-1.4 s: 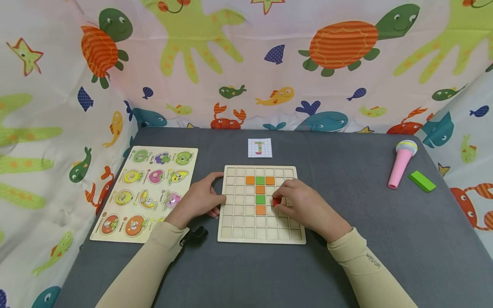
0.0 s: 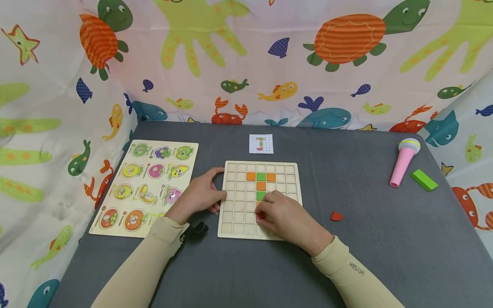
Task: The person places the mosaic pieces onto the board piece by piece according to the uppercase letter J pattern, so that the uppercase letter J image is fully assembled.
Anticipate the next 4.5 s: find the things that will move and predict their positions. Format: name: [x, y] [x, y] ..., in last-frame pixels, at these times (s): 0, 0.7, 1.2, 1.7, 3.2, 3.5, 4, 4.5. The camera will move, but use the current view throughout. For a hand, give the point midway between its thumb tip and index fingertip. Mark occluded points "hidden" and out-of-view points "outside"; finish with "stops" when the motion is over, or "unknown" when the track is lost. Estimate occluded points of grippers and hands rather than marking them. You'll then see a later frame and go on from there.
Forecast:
red quarter-circle mosaic piece: [336, 216] [336, 216] [336, 216] hidden [310, 206] [276, 204] [252, 215] [250, 216]
right hand: [262, 217] [264, 214] [273, 210] [320, 212] [313, 208] [280, 207] [255, 215] [254, 217]

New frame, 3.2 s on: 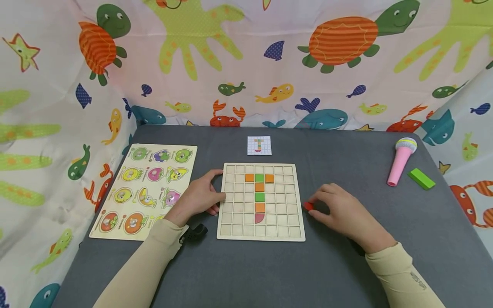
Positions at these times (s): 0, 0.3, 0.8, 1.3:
red quarter-circle mosaic piece: [308, 206] [274, 204] [250, 215] [248, 217]
right hand: [310, 208] [278, 208] [253, 216] [252, 217]

